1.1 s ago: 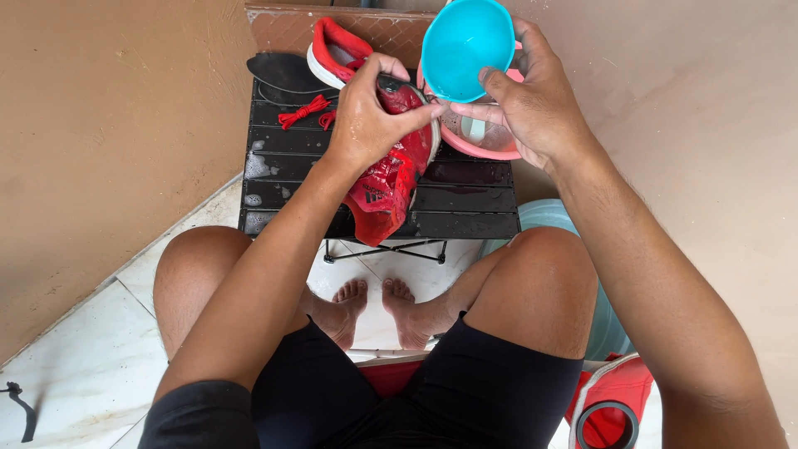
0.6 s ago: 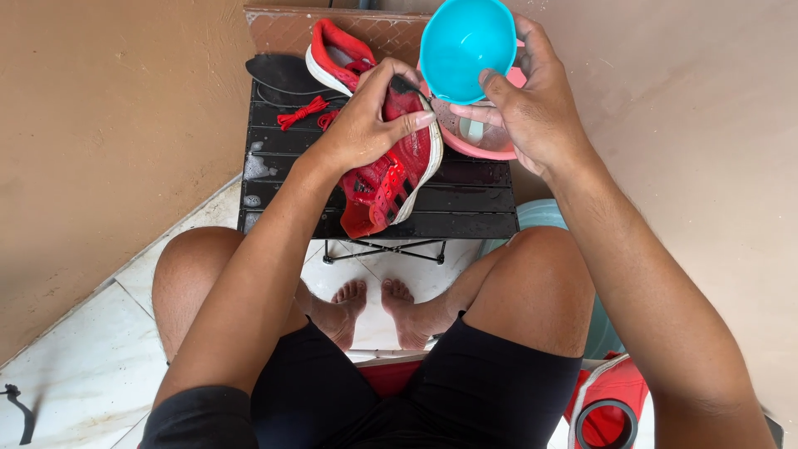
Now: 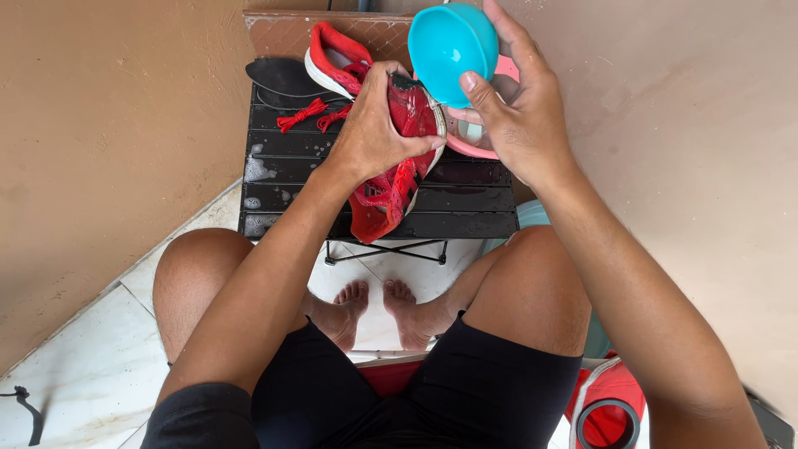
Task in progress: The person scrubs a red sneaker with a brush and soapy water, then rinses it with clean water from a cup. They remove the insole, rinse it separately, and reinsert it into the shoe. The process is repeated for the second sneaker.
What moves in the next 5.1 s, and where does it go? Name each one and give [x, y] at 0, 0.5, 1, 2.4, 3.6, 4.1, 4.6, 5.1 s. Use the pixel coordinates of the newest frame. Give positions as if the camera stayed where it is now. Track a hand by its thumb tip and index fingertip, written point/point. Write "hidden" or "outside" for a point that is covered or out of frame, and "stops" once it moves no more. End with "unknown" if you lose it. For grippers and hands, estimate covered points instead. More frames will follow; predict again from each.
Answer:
red sneaker with white sole: [397, 157] [419, 158] [431, 202] [422, 192] [424, 196] [417, 200] [412, 207] [403, 187]
small blue plastic cup: [453, 54] [483, 56] [572, 187] [579, 185] [443, 141] [450, 147] [420, 160] [424, 152]
left hand: [443, 141]/[407, 75] [437, 127]/[444, 68] [480, 192]/[512, 184] [459, 242]/[497, 177] [401, 186]/[404, 180] [397, 182]/[405, 170] [387, 242]/[386, 156] [383, 156]/[374, 151]
right hand: [462, 74]/[488, 4] [479, 99]/[507, 25] [578, 196]/[590, 163] [591, 201]/[585, 179] [461, 146]/[457, 123] [468, 152]/[466, 126] [440, 163]/[433, 135] [441, 156]/[441, 126]

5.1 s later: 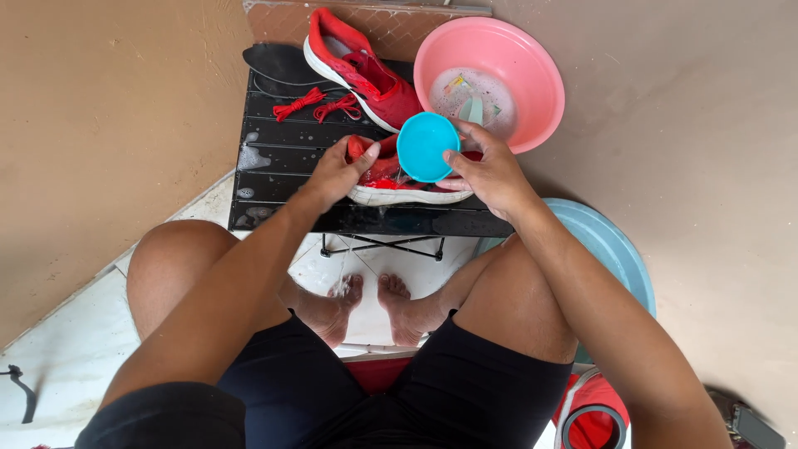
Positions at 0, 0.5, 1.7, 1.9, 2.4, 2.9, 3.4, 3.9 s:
red sneaker with white sole: [405, 182] [419, 192] [414, 180] [414, 180] [414, 180] [409, 184] [410, 177] [392, 165]
small blue plastic cup: [428, 147] [395, 133] [568, 198] [569, 280] [527, 290] [570, 197] [526, 138] [500, 128]
left hand: [386, 150]/[377, 145] [383, 168]/[381, 155] [499, 193]/[516, 191] [515, 234]/[531, 219] [519, 245]/[513, 237] [475, 209]/[474, 165] [449, 206]/[419, 153] [426, 197]/[389, 139]
right hand: [445, 152]/[446, 121] [409, 139]/[415, 103] [573, 204]/[590, 162] [565, 278]/[577, 261] [531, 304]/[539, 299] [579, 218]/[576, 193] [544, 156]/[537, 127] [521, 144]/[515, 120]

